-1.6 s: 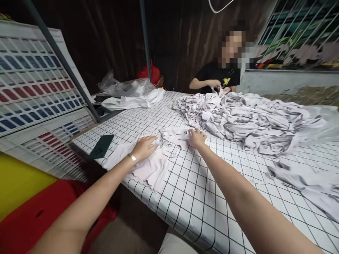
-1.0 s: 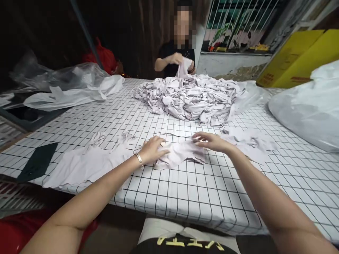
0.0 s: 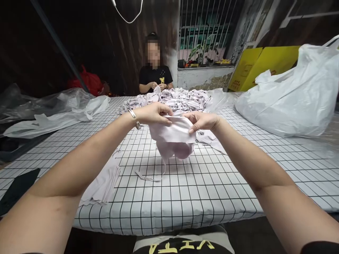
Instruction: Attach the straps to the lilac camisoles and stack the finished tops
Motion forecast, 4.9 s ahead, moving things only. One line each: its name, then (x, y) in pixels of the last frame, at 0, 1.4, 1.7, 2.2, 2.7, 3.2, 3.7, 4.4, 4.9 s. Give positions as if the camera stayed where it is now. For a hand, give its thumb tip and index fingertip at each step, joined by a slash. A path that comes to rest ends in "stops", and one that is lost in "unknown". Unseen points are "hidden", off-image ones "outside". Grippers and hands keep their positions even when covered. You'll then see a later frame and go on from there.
lilac camisole: (174, 137) (196, 133) (184, 137) (188, 122) (177, 157) (179, 156) (180, 178) (177, 178) (180, 179)
left hand: (170, 124)/(172, 120) (188, 117)/(183, 120) (164, 123)/(163, 123) (164, 123)/(163, 119) (182, 187)/(185, 178) (155, 153)/(156, 146) (158, 175)/(157, 169) (149, 190)/(154, 186) (162, 209)/(169, 188)
right hand: (192, 134)/(186, 126) (209, 123)/(203, 119) (211, 129)/(212, 130) (210, 102)/(215, 102) (171, 142)/(163, 141) (201, 171)/(198, 170) (200, 175)/(198, 166) (209, 188)/(211, 190) (188, 163)/(193, 161)

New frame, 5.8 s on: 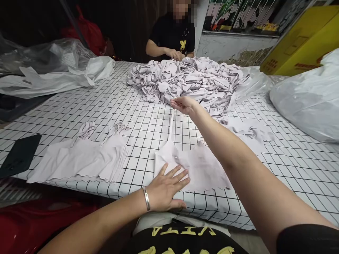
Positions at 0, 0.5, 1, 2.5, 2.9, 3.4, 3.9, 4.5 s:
lilac camisole: (193, 169) (185, 174) (185, 173) (183, 172) (184, 174) stops
left hand: (188, 210)/(193, 180) (171, 134)/(175, 136) (172, 132)/(174, 134) (175, 143)/(175, 144) (178, 163)/(173, 162) stops
right hand: (176, 99)/(174, 97) (181, 158)/(186, 150) (180, 150)/(180, 150) (179, 141)/(183, 137) (180, 153)/(181, 146) (180, 158)/(180, 153) (180, 158)/(179, 156) (180, 159)/(178, 156)

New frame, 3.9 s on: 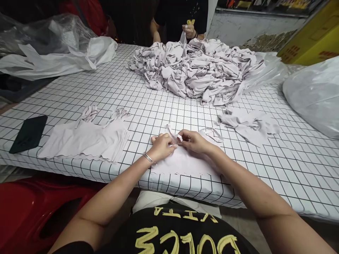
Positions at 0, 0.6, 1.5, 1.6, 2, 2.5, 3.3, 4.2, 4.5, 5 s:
lilac camisole: (181, 159) (181, 160) (180, 161) (180, 160) (184, 156) (182, 156) (189, 153) (195, 159) (191, 158) (192, 158)
left hand: (177, 147)/(173, 148) (176, 147)/(174, 148) (175, 146)/(172, 146) (175, 146)/(171, 143) (180, 186)/(186, 165) (164, 172)/(166, 151) (207, 200)/(214, 174) (213, 125)/(224, 127) (210, 121)/(218, 122) (209, 131)/(199, 138)
right hand: (179, 144)/(178, 141) (179, 144)/(177, 142) (175, 145)/(174, 143) (174, 142)/(175, 140) (171, 115)/(168, 114) (205, 156)/(202, 143) (215, 102)/(218, 103) (221, 146)/(216, 138) (220, 162)/(215, 160) (223, 141)/(225, 142)

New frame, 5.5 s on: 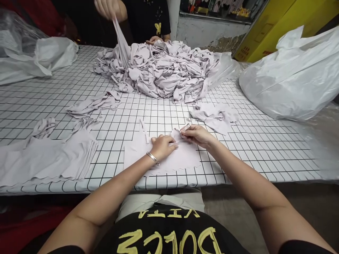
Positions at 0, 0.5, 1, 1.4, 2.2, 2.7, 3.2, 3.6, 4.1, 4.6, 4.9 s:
lilac camisole: (164, 157) (164, 158) (163, 158) (162, 159) (161, 154) (161, 152) (159, 160) outside outside outside outside
left hand: (178, 146)/(176, 145) (178, 145)/(177, 147) (178, 145)/(176, 147) (178, 145)/(176, 146) (182, 180)/(188, 162) (172, 173)/(174, 156) (123, 156)/(116, 157) outside outside (1, 166)/outside (18, 122)/(10, 117)
right hand: (182, 133)/(182, 132) (181, 141)/(180, 142) (179, 142)/(178, 143) (180, 142)/(180, 143) (180, 124)/(181, 123) (180, 115)/(185, 114) (195, 143)/(202, 144) unknown

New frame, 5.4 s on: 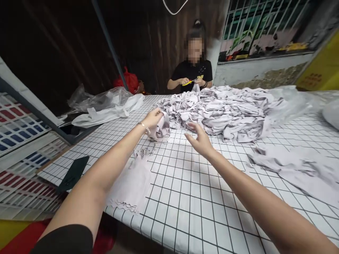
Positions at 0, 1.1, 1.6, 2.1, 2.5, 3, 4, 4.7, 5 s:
lilac camisole: (160, 126) (208, 179) (207, 174) (234, 143) (208, 168) (225, 163) (220, 142) (217, 192) (220, 190)
left hand: (163, 115)/(163, 117) (187, 180)/(184, 171) (201, 164)/(195, 160) (216, 131)/(214, 128) (221, 132)/(215, 133) (231, 134)/(225, 131) unknown
right hand: (185, 136)/(186, 125) (264, 192)/(258, 185) (213, 163)/(213, 158) (261, 127)/(261, 124) (241, 140)/(238, 132) (236, 146)/(235, 142) (308, 155)/(304, 156) (260, 249)/(246, 247) (213, 165)/(203, 141)

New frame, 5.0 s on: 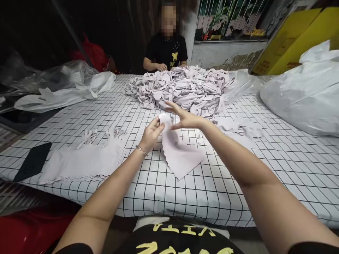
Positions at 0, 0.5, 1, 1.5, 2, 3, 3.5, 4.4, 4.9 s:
lilac camisole: (179, 150) (184, 109) (188, 138) (183, 160) (184, 160) (176, 162) (177, 161) stops
left hand: (164, 123)/(164, 115) (166, 107)/(164, 106) (159, 145)/(166, 146) (154, 173)/(164, 171) (170, 153)/(169, 147) (164, 139)/(159, 140) (166, 124)/(162, 125) (166, 125)/(166, 127) (164, 107)/(166, 106)
right hand: (172, 131)/(165, 112) (205, 93)/(209, 87) (219, 142)/(219, 140) (214, 173)/(214, 169) (205, 153)/(204, 154) (178, 148)/(179, 149) (160, 163)/(155, 156) (160, 163)/(155, 156) (161, 160)/(156, 154)

